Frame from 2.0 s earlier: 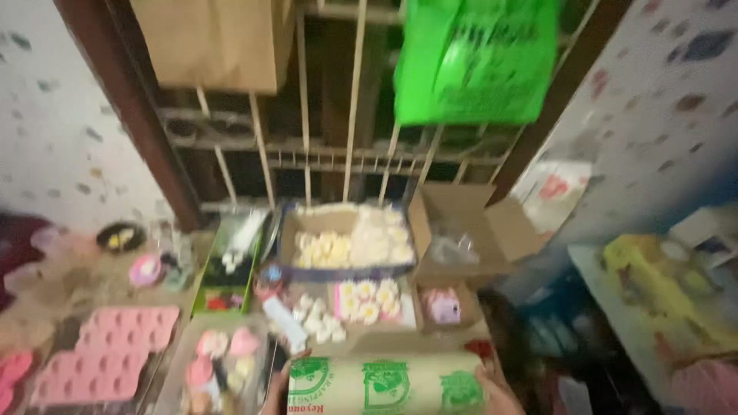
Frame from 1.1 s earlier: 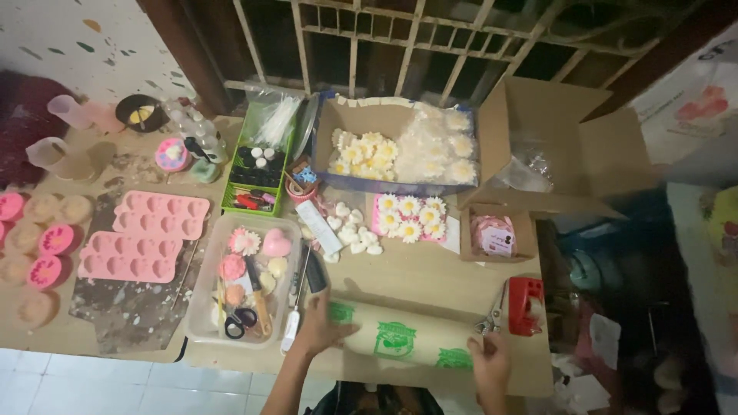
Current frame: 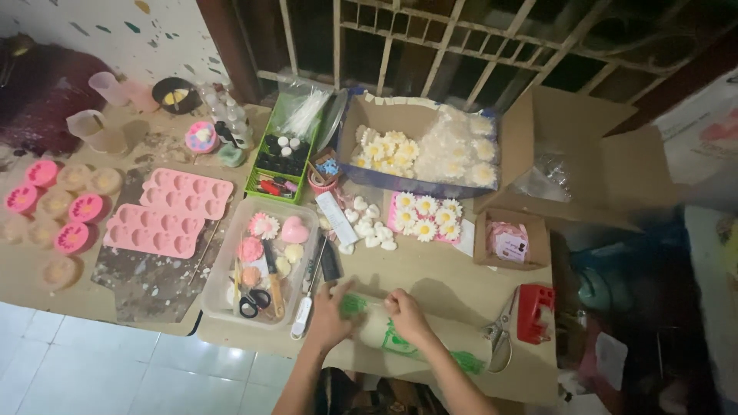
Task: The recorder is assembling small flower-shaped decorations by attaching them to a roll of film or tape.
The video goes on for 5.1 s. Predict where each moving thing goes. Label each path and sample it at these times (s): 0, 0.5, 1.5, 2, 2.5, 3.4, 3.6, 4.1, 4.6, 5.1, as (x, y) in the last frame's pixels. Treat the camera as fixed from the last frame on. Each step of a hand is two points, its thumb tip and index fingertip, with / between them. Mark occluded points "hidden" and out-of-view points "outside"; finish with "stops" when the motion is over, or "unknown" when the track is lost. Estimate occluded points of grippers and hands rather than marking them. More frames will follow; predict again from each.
roll of cling film with green print: (414, 337) (418, 331) (424, 324) (415, 328) stops
white daisy decoration with yellow center: (449, 231) (449, 231) (449, 231) (449, 231) (446, 232) (388, 272) (384, 279) (374, 297) (376, 293) (382, 287)
left hand: (360, 318)/(352, 281) (356, 302)/(356, 290) (361, 306)/(358, 306) (373, 291)/(372, 288) (380, 296)/(376, 295) (379, 284)/(380, 282) (374, 283)/(378, 282) (370, 264)/(372, 264) (363, 276)/(363, 273) (376, 288)/(373, 283)
right hand: (389, 301)/(390, 304) (383, 301)/(383, 301) (393, 315)/(396, 302) (419, 355)/(410, 298) (426, 250)/(433, 246) (382, 270)/(381, 262) (375, 278)/(368, 282) (388, 285)/(370, 281) (378, 305)/(372, 281) (375, 304)/(371, 293)

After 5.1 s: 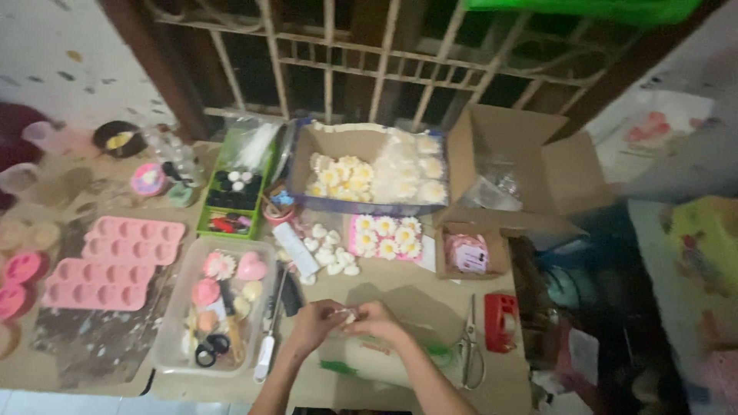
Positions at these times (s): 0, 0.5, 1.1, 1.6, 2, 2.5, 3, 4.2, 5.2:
large silver scissors: (469, 341) (474, 341) (482, 369) (436, 366) (390, 362) (388, 347) (363, 346) (466, 350) (483, 352)
white daisy decoration with yellow center: (347, 315) (343, 326) (347, 324) (348, 317) (344, 316) (346, 313) (345, 307) (429, 261) (445, 282)
left hand: (345, 315)/(343, 310) (346, 311)/(345, 314) (346, 308)/(353, 316) (348, 303)/(355, 309) (343, 302)/(348, 308) (347, 299)/(353, 307) (346, 293)/(354, 298) (415, 253)/(418, 256) (444, 269)/(446, 259)
right hand: (348, 332)/(343, 321) (474, 366)/(478, 361) (479, 391)/(488, 389) unknown

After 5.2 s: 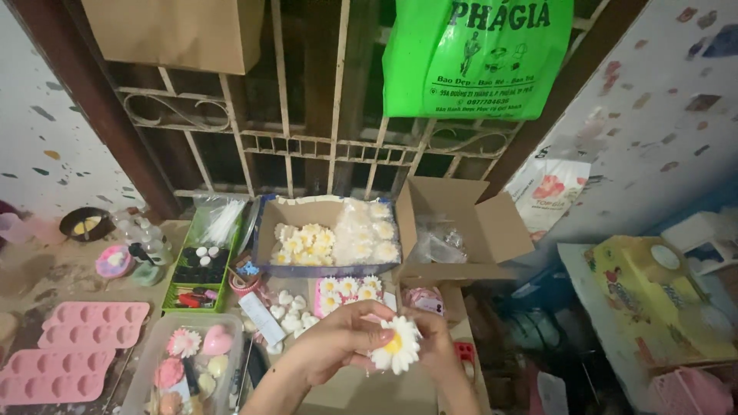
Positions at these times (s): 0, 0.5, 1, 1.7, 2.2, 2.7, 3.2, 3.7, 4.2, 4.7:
white daisy decoration with yellow center: (394, 345) (380, 362) (367, 325) (368, 326) (390, 332) (386, 332) (387, 336) (390, 348) (402, 337) outside
scrap of clear plastic film: hidden hidden hidden (401, 320) (409, 320) (417, 320) (416, 336) (415, 351) (415, 369) (511, 376)
left hand: (388, 333)/(392, 323) (372, 341)/(398, 361) (370, 333)/(370, 317) (362, 327)/(366, 313) (384, 332)/(388, 317) (380, 331)/(384, 316) (373, 327)/(388, 319) (381, 346)/(388, 330) (397, 339)/(396, 325) (439, 387)/(453, 406)
right hand: (400, 343)/(404, 318) (386, 356)/(385, 333) (408, 330)/(404, 306) (408, 315)/(416, 323) (413, 313)/(412, 314) (441, 316)/(427, 309) (417, 326)/(409, 318) (417, 357)/(420, 360) (425, 391)/(433, 394) (544, 383)/(548, 378)

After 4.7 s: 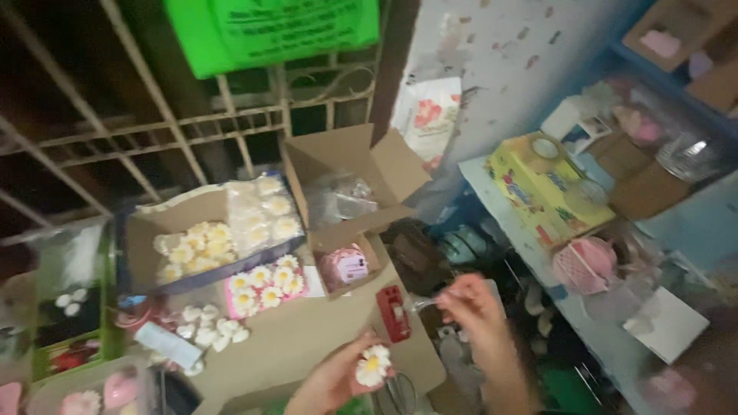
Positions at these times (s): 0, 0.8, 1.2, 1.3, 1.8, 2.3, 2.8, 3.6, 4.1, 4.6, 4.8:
roll of cling film with green print: (290, 410) (290, 410) (290, 410) (290, 410) outside (280, 401) (269, 408) (264, 388) stops
white daisy decoration with yellow center: (372, 365) (159, 377) (147, 371) (158, 347) (119, 390) (163, 383) (213, 371) (287, 360) (293, 372) stops
left hand: (363, 339)/(381, 349) (121, 388)/(133, 374) (122, 385)/(125, 375) (126, 374)/(127, 373) outside/(93, 410) (133, 404)/(143, 396) (192, 378)/(208, 366) (269, 337)/(297, 349) (275, 334)/(304, 355) (299, 381)/(303, 364) (297, 380)/(288, 350)
right hand: (449, 298)/(452, 292) (577, 328)/(582, 327) (551, 313)/(560, 320) (513, 315)/(520, 318) (376, 380)/(376, 388) (331, 355)/(336, 335) (288, 379)/(289, 376) (287, 384)/(287, 380) (286, 361)/(287, 358) (293, 337)/(294, 334) (298, 344)/(301, 344)

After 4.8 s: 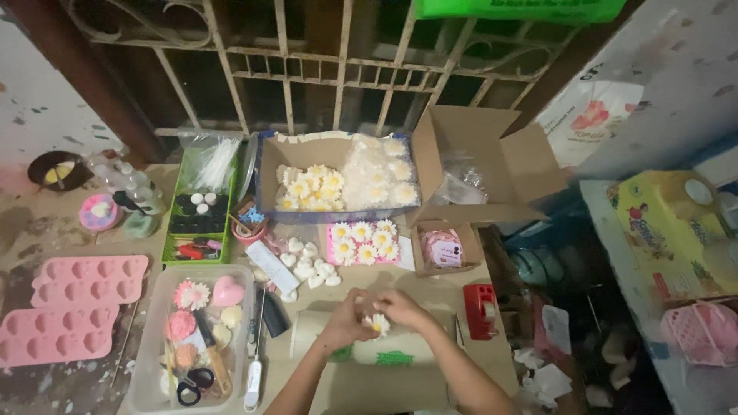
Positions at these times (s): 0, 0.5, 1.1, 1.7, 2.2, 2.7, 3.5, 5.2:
large silver scissors: (460, 344) (460, 344) (458, 356) (434, 358) (409, 360) (434, 341) (426, 342) hidden
white daisy decoration with yellow center: (376, 325) (372, 325) (371, 320) (368, 318) (370, 313) (373, 307) (371, 296) (401, 245)
left hand: (377, 335)/(373, 305) (374, 330)/(372, 321) (374, 317)/(367, 315) (374, 319)/(370, 307) (374, 311)/(370, 305) (375, 306)/(371, 300) (372, 294)/(368, 290) (395, 237)/(400, 237)
right hand: (375, 302)/(377, 303) (392, 308)/(392, 306) (458, 384)/(471, 375) unknown

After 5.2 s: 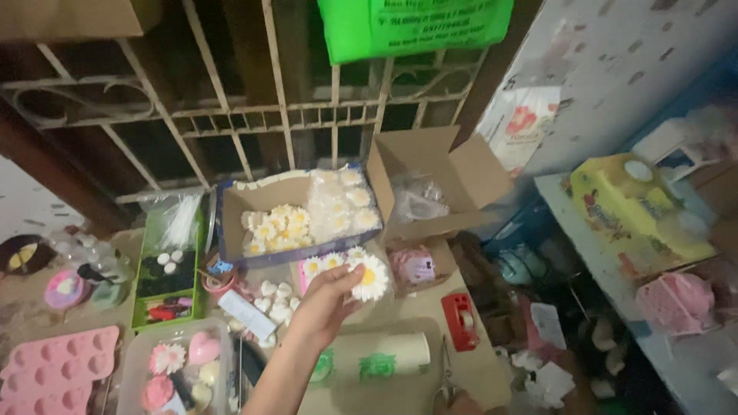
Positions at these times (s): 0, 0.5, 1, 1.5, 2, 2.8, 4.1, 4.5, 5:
white daisy decoration with yellow center: (367, 277) (408, 280) (447, 286) (456, 293) (470, 317) (417, 293) (429, 307) (440, 298) (433, 296)
left hand: (359, 269)/(365, 269) (398, 269)/(402, 272) (436, 267)/(449, 275) (459, 277)/(470, 283) (468, 293)/(496, 309) (406, 296)/(397, 282) (437, 311)/(440, 288) (446, 303)/(428, 256) (440, 309)/(391, 259)

